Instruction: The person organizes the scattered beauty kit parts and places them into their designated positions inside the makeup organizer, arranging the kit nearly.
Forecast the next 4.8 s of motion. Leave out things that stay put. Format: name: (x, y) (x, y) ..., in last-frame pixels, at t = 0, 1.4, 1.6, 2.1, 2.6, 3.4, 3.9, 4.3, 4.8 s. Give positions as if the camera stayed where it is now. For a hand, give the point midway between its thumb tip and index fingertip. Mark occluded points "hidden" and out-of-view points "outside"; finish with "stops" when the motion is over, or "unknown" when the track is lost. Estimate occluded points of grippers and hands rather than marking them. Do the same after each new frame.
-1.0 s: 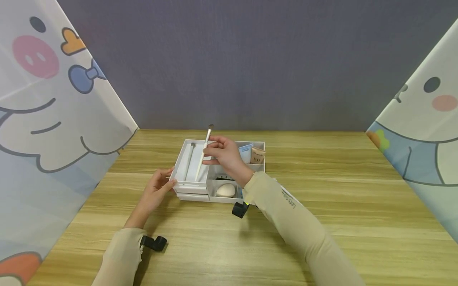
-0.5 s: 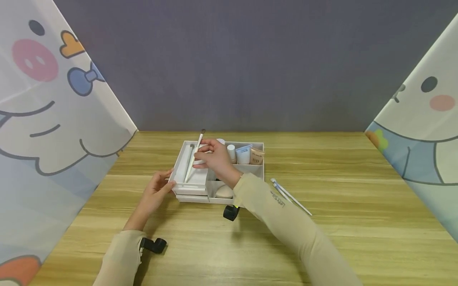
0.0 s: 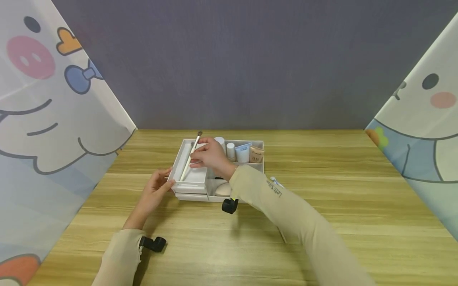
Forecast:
right hand: (190, 150) (192, 149) (196, 148) (209, 149) (233, 152) (269, 165) (285, 178) (288, 188) (288, 193)

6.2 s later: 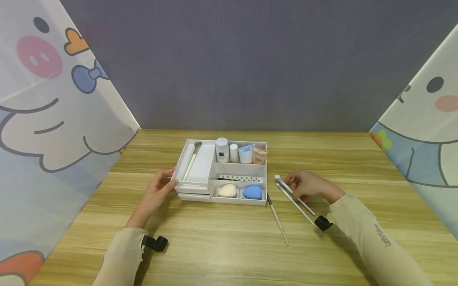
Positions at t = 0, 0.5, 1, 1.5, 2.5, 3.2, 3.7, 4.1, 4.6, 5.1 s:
pale blue makeup brush with fluffy white tip: (294, 195) (289, 189) (284, 182) (277, 175) (255, 167) (237, 163) (225, 160) (216, 157) (205, 154) (198, 154)
right hand: (292, 195) (288, 187) (284, 178) (279, 171) (256, 162) (237, 158) (225, 155) (215, 150) (203, 148) (194, 152)

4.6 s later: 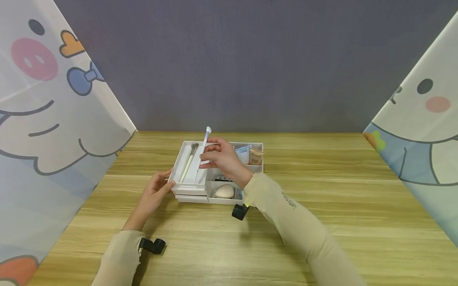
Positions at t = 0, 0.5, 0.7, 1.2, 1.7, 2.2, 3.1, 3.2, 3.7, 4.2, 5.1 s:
pale blue makeup brush with fluffy white tip: (202, 155) (195, 156) (194, 156) (193, 158) (191, 163) stops
right hand: (200, 149) (191, 153) (191, 152) (192, 155) (191, 155) (189, 153) (212, 150) (218, 150) (248, 157) (268, 167) (283, 192)

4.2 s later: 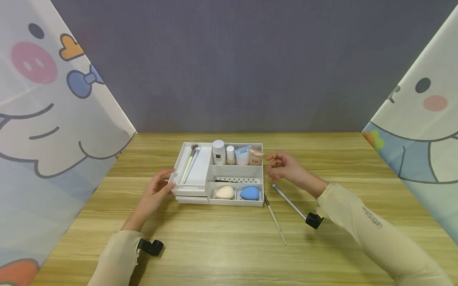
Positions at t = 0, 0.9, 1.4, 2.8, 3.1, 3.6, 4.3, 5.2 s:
pale blue makeup brush with small tip: (291, 205) (291, 205) (291, 204) (295, 199) (296, 190) (294, 178) (283, 170) (260, 167)
right hand: (268, 167) (283, 192) (283, 198) (287, 193) (289, 180) (289, 166) (278, 158) (254, 155)

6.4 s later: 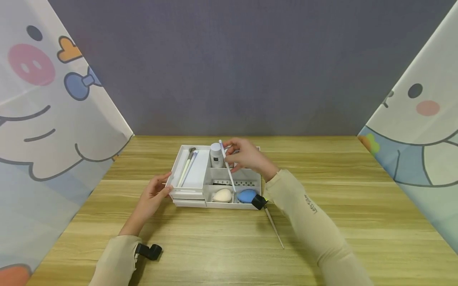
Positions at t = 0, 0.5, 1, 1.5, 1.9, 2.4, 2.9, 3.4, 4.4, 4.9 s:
pale blue makeup brush with small tip: (228, 166) (217, 164) (209, 159) (207, 155) (201, 157) (193, 163) (192, 164) (192, 167) stops
right hand: (222, 154) (213, 150) (207, 145) (206, 141) (200, 144) (192, 154) (193, 156) (192, 155) (198, 158) (216, 162)

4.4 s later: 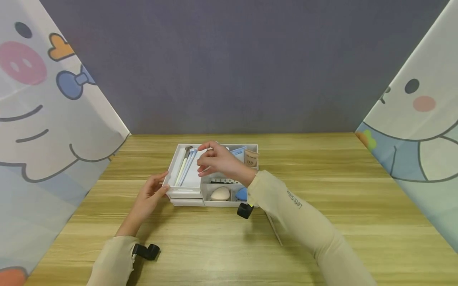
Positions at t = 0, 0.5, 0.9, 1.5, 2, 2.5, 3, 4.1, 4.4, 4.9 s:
thin beige makeup brush with dark tip: (271, 222) (271, 222) (271, 222) (271, 222) (271, 222) (271, 221) (276, 218) (285, 208) (285, 202) (281, 194)
right hand: (195, 157) (213, 161) (229, 171) (255, 187) (268, 211) (269, 227) (278, 223) (286, 212) (286, 206) (280, 197)

